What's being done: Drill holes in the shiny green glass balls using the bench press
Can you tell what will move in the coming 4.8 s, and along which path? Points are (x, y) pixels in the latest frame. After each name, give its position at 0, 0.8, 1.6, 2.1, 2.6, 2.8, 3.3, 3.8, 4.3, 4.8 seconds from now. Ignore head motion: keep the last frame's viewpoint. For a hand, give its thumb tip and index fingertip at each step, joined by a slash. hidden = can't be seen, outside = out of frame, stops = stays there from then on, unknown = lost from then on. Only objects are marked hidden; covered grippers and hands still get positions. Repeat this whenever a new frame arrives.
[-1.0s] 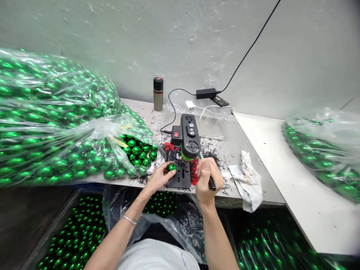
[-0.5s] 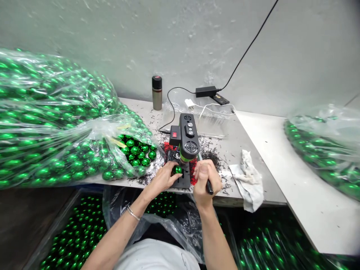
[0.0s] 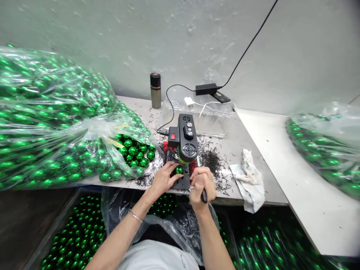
bench press lever with black grip: (204, 194) (201, 195) (204, 193) (205, 191) (204, 193) (199, 195) (197, 194) (211, 189) (208, 191) (206, 191)
shiny green ball: hidden hidden (157, 153) (171, 166) (179, 170) (179, 170) (180, 169) (178, 169) (169, 203) hidden
left hand: (181, 173)/(181, 166) (181, 174)/(180, 166) (160, 156)/(159, 149) (174, 167)/(173, 162) (180, 173)/(180, 166) (180, 173)/(179, 166) (182, 173)/(179, 166) (181, 172)/(179, 165) (170, 192)/(163, 171) (141, 151)/(140, 143)
right hand: (198, 177)/(192, 187) (198, 179)/(193, 187) (199, 175)/(192, 186) (199, 173)/(193, 185) (198, 175)/(192, 186) (196, 180)/(190, 188) (194, 183)/(188, 188) (203, 169)/(196, 182) (203, 170)/(196, 185) (200, 172)/(194, 185)

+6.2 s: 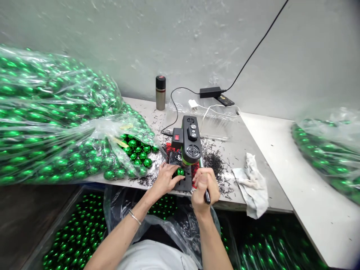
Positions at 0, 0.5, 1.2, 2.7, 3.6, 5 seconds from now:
bench press lever with black grip: (206, 195) (206, 197) (196, 195) (207, 195) (199, 197) (205, 193)
left hand: (183, 175)/(182, 169) (183, 175)/(181, 168) (184, 174)/(182, 167) (180, 171)/(179, 164) (184, 174)/(182, 166) (160, 152)/(163, 148)
right hand: (201, 177)/(194, 187) (200, 179)/(194, 189) (194, 185)/(189, 189) (202, 177)/(195, 187) (198, 185)/(190, 188) (201, 176)/(194, 185)

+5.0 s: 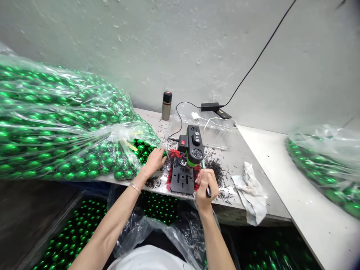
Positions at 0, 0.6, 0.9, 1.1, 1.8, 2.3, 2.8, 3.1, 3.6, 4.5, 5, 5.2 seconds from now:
bench press lever with black grip: (208, 191) (212, 187) (211, 188) (209, 191) (202, 195) (214, 186) (208, 190) (208, 190) (207, 192) (207, 193) (204, 195) (202, 197)
shiny green ball: (164, 154) (180, 173) (183, 175) (184, 175) (184, 176) (182, 178) hidden hidden hidden hidden hidden hidden
shiny green ball: hidden hidden hidden hidden hidden hidden hidden (155, 155) (167, 164) (182, 175) stops
left hand: (166, 157)/(167, 153) (182, 174)/(181, 169) (185, 178)/(184, 170) (186, 178)/(185, 170) (185, 178)/(185, 171) (182, 184)/(182, 174) (152, 161)/(153, 158) (157, 158)/(156, 153) (171, 163)/(170, 158) (184, 178)/(184, 171) (186, 180)/(185, 172) (187, 180)/(185, 172)
right hand: (204, 176)/(198, 184) (207, 170)/(201, 180) (206, 172)/(201, 183) (204, 176)/(199, 186) (200, 184)/(194, 188) (207, 172)/(201, 182) (204, 174)/(198, 183) (203, 175)/(198, 185) (203, 176)/(198, 185) (203, 177)/(198, 187) (201, 182)/(195, 188) (200, 186)/(193, 189)

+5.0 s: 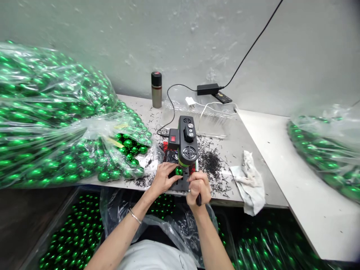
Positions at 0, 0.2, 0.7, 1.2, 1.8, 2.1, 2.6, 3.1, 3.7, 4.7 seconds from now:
bench press lever with black grip: (199, 198) (197, 198) (196, 197) (205, 195) (204, 195) (204, 195) (204, 196) (197, 198) (193, 195) (205, 194)
shiny green ball: (179, 171) (179, 171) (179, 171) (166, 197) hidden hidden hidden hidden hidden hidden
shiny green ball: hidden hidden hidden hidden (153, 154) (168, 165) (178, 169) (178, 171) (178, 170) hidden
left hand: (181, 175)/(179, 167) (181, 175)/(180, 167) (181, 174)/(180, 166) (159, 173)/(157, 163) (156, 155)/(156, 150) (170, 164)/(169, 160) (179, 172)/(178, 164) (181, 174)/(179, 166) (180, 173)/(179, 166) (146, 151)/(149, 147)
right hand: (195, 183)/(189, 190) (195, 186)/(187, 189) (194, 184)/(189, 190) (200, 176)/(193, 186) (199, 176)/(192, 187) (199, 176)/(192, 187) (198, 177)/(192, 188) (194, 185)/(187, 189) (192, 185)/(186, 189) (199, 176)/(191, 186)

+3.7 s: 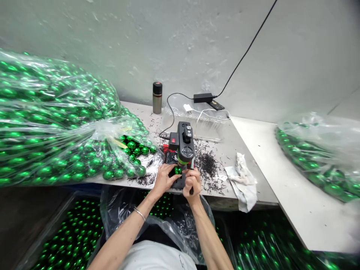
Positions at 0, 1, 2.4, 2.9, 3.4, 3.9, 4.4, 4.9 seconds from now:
bench press lever with black grip: (192, 189) (202, 185) (200, 187) (197, 190) (195, 191) (204, 186) (200, 188) (204, 185)
shiny green ball: hidden hidden (177, 169) (177, 170) (178, 170) (176, 183) hidden hidden
shiny green ball: hidden hidden (148, 157) (148, 157) (148, 157) (148, 157) (157, 158) (167, 160)
left hand: (179, 173)/(178, 166) (148, 152)/(150, 148) (177, 172)/(178, 165) (178, 173)/(177, 166) (179, 173)/(178, 166) (177, 189)/(177, 177) (152, 154)/(147, 154) (168, 159)/(167, 155)
right hand: (191, 179)/(186, 184) (197, 170)/(190, 179) (196, 172)/(189, 180) (193, 176)/(188, 183) (192, 180)/(187, 184) (197, 171)/(193, 183) (196, 172)/(191, 183) (199, 169)/(193, 180)

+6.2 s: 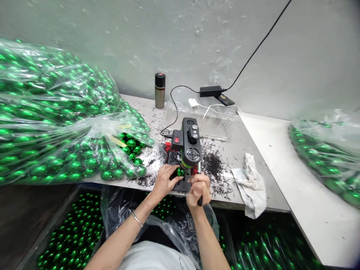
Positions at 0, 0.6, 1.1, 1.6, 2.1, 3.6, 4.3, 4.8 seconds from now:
bench press lever with black grip: (200, 200) (197, 198) (208, 196) (205, 196) (205, 196) (199, 198) (198, 197) (209, 194)
shiny green ball: (180, 172) (180, 173) (180, 199) hidden hidden hidden hidden hidden
shiny green ball: hidden hidden hidden hidden (160, 161) (180, 172) (181, 170) (172, 202)
left hand: (182, 175)/(181, 166) (182, 175)/(181, 166) (180, 201)/(178, 182) (153, 146)/(155, 144) (165, 162)/(162, 156) (181, 174)/(180, 167) (181, 173)/(181, 166) (171, 191)/(169, 175)
right hand: (198, 186)/(190, 190) (195, 186)/(189, 190) (204, 177)/(197, 188) (201, 178)/(195, 190) (200, 178)/(194, 189) (198, 187)/(190, 190) (195, 185)/(189, 190) (204, 175)/(197, 187)

